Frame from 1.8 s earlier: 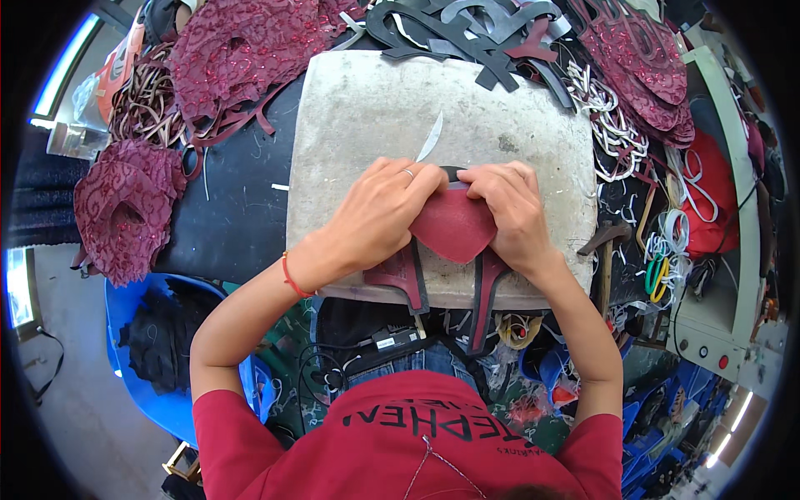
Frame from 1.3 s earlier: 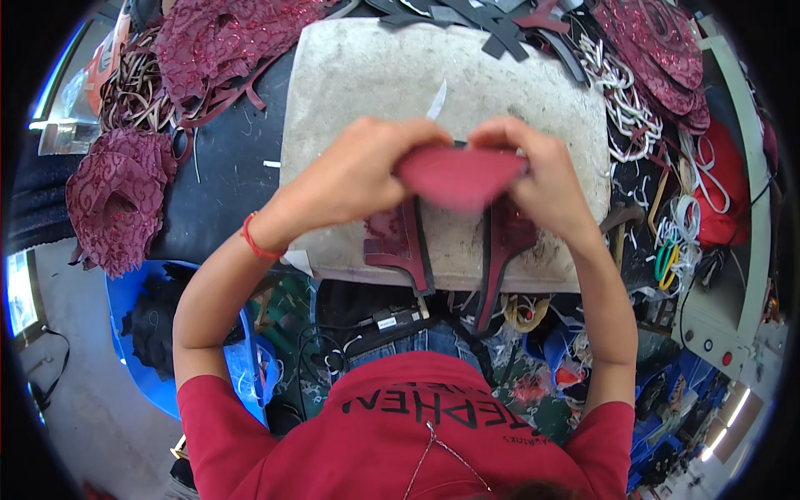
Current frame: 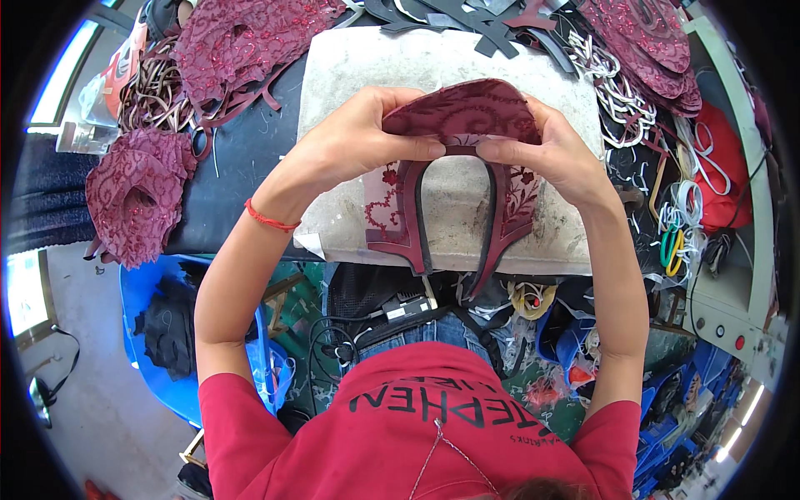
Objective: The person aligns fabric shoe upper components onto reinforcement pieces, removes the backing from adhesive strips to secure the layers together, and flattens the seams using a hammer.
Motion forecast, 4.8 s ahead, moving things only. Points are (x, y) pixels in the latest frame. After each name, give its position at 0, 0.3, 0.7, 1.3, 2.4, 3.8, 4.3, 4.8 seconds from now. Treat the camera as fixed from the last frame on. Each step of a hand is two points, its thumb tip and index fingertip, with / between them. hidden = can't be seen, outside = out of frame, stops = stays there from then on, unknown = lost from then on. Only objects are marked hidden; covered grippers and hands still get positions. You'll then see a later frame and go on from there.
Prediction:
burgundy lace shoe upper with grey reinforcement: (460, 129) (457, 133) (449, 136) (660, 13) (642, 27) stops
burgundy U-shaped adhesive trim strip: hidden hidden hidden hidden hidden (638, 89) (482, 250) (521, 230)
left hand: (445, 157)/(453, 127) (437, 164)/(444, 144) (426, 175)/(435, 160) (239, 97)/(230, 50) (400, 209)/(412, 178) (520, 345)/(548, 312) (351, 220)/(345, 214) (390, 213)/(379, 199)
right hand: (481, 145)/(477, 121) (476, 158)/(466, 142) (479, 163)/(469, 151) (663, 23)/(658, 17) (598, 141)/(603, 137) (647, 92)/(653, 64) (495, 234)/(493, 170) (415, 196)/(406, 177)

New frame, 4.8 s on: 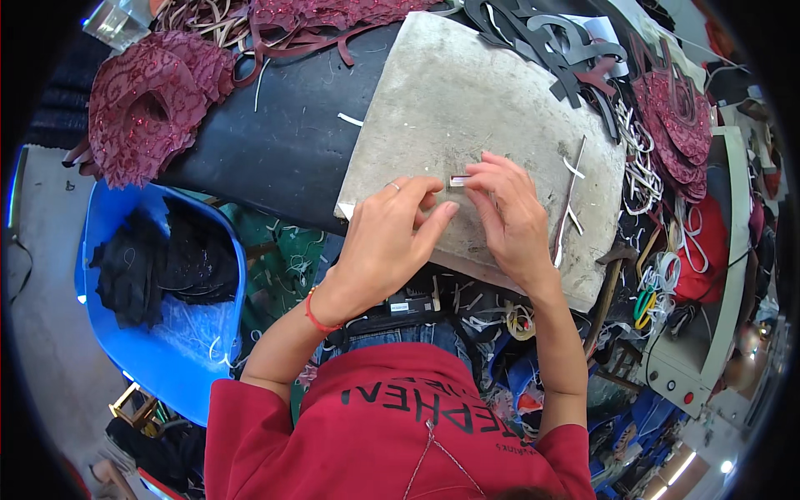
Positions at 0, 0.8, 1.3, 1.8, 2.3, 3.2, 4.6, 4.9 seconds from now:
burgundy U-shaped adhesive trim strip: (556, 256) (566, 241) (515, 265) (558, 266) (566, 267) (539, 237) (476, 249) (516, 269)
white adhesive backing strip: hidden hidden (481, 233) (566, 255) (573, 257) (560, 243) hidden hidden
left hand: (445, 207)/(435, 189) (444, 186)/(444, 184) (435, 196)/(432, 195) (426, 184)/(441, 180) (452, 203)/(450, 201) (508, 243)/(535, 223) (439, 226)/(456, 186) (533, 204)/(528, 203)
right hand: (466, 198)/(466, 178) (472, 195)/(466, 182) (624, 234)/(635, 224) (479, 191)/(478, 179) (474, 223)/(472, 196) (632, 209)/(623, 198) (531, 206)/(539, 205) (557, 215)/(561, 204)

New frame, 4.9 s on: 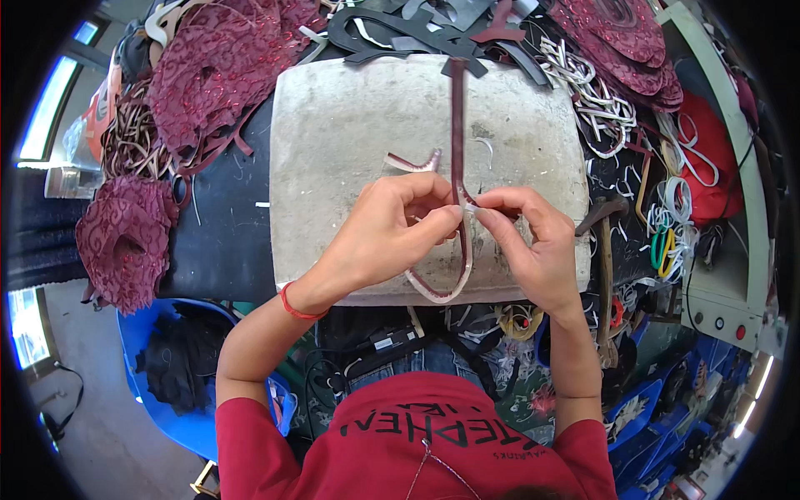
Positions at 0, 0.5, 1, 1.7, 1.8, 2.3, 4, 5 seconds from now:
burgundy U-shaped adhesive trim strip: (442, 297) (450, 304) (491, 218) (452, 281) (454, 279) (456, 278) (456, 278) (454, 214)
burgundy lace shoe upper with red toe lining: hidden hidden hidden (220, 53) (220, 53) (207, 62) (229, 151) (642, 273)
left hand: (453, 216)/(454, 213) (458, 218)/(455, 220) (487, 202)/(493, 186) (228, 69)/(229, 61) (230, 55)/(229, 46) (170, 62)/(166, 56) (198, 114)/(204, 78) (400, 161)/(383, 144)
right hand: (485, 216)/(485, 202) (508, 222)/(507, 213) (559, 292)/(554, 260) (466, 302)/(471, 242) (467, 298)/(469, 239) (490, 264)/(504, 201) (553, 142)/(414, 158) (671, 293)/(676, 271)

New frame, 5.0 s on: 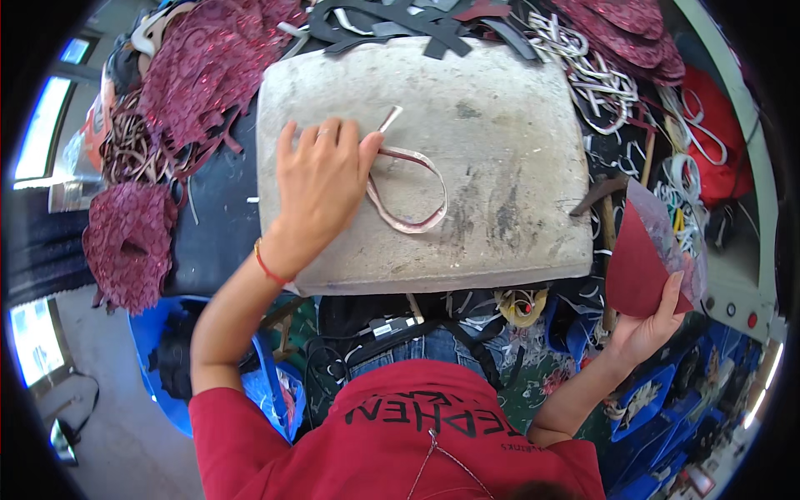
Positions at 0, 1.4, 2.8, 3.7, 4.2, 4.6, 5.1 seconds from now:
burgundy U-shaped adhesive trim strip: (441, 200) (444, 207) (435, 238) (430, 244) (438, 245) (443, 245) (450, 244)
burgundy lace shoe upper with red toe lining: (648, 256) (626, 209) (510, 283) (452, 264) (453, 262) (458, 264) (454, 256)
left hand: (384, 149)/(366, 133) (357, 237)/(350, 207) (284, 269)/(291, 212) (334, 264)/(328, 236) (338, 258)/(336, 229) (347, 258)/(340, 231) (363, 258)/(338, 229)
right hand: (678, 278)/(684, 254) (657, 221)/(667, 182) (525, 288)/(538, 224) (500, 248)/(521, 192) (502, 241)/(521, 188) (494, 250)/(524, 198) (476, 256)/(508, 204)

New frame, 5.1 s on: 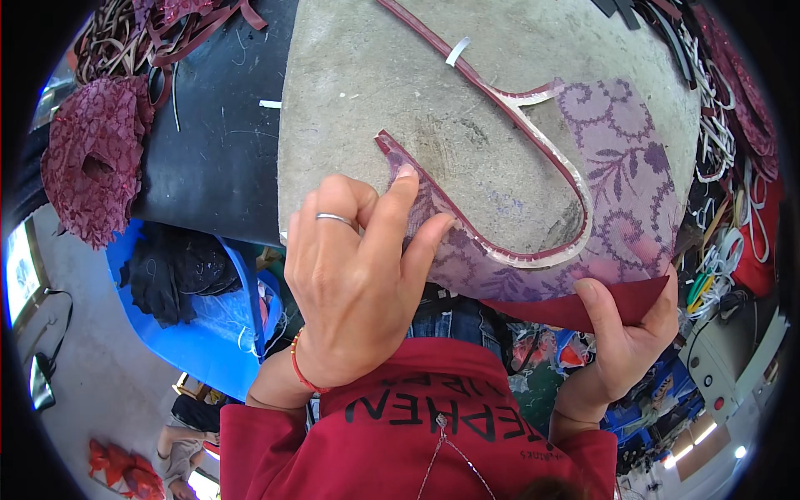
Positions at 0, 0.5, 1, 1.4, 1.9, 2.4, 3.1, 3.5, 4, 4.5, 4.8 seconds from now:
burgundy U-shaped adhesive trim strip: (556, 255) (557, 237) (552, 236) (546, 241) (533, 238) (525, 238) (520, 242) (572, 219) (548, 275) (564, 275) (564, 275)
burgundy lace shoe upper with red toe lining: (569, 285) (576, 267) (570, 264) (557, 270) (541, 268) (519, 269) (484, 262) (499, 262) (549, 307) (567, 315) (567, 320)
left hand: (431, 227)/(409, 180) (450, 264)/(464, 231) (487, 318)/(509, 259) (485, 313)/(514, 261) (513, 328)/(542, 276) (499, 332)/(528, 279) (513, 331)/(548, 273) (552, 289)/(573, 241) (630, 237)/(630, 217) (662, 233)/(654, 205) (672, 228)/(665, 198)
right hand: (575, 278)/(632, 238) (596, 244)/(626, 209) (590, 243)/(616, 205) (578, 256)/(600, 236) (571, 260)/(600, 236) (580, 257)/(584, 235) (588, 239)/(621, 205) (613, 229)/(625, 215) (641, 260)/(647, 249) (643, 262)/(658, 251) (653, 263)/(659, 253)

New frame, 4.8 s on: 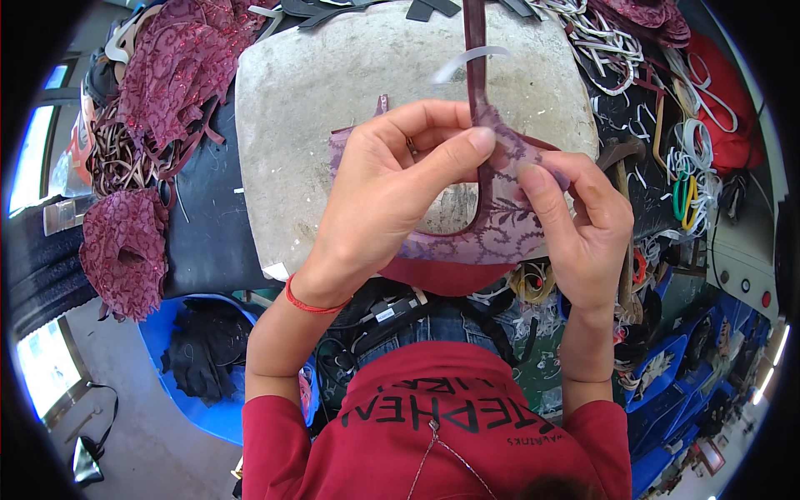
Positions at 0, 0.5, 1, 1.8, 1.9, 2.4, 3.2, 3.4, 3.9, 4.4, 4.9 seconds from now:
burgundy U-shaped adhesive trim strip: (462, 231) (458, 235) (461, 227) (456, 232) (457, 229) (450, 131) (447, 154) (454, 146) (407, 297) (591, 184) (705, 98)
burgundy lace shoe upper with red toe lining: (452, 256) (450, 261) (459, 250) (461, 251) (465, 250) (434, 243) (430, 239) (441, 255) (395, 308) (656, 254) (717, 84)
dark grey U-shaped reinforcement piece: hidden hidden hidden (323, 7) (323, 7) (323, 7) (323, 7) (323, 7) (323, 7) outside outside
left hand: (483, 132)/(489, 119) (472, 126)/(482, 111) (451, 131)/(460, 103) (398, 133)/(409, 122) (323, 142)/(329, 123) (328, 219)/(341, 186) (338, 230)/(352, 183) (338, 228)/(355, 184) (345, 214)/(362, 180) outside outside
right hand: (519, 174)/(525, 164) (513, 177)/(520, 168) (536, 152)/(534, 140) (490, 125)/(496, 112) (486, 117)/(491, 96) (395, 203)/(377, 177) (388, 194)/(377, 166) (389, 186)/(384, 159) (483, 298)/(464, 242) (718, 219)/(737, 178) (762, 187)/(763, 167)

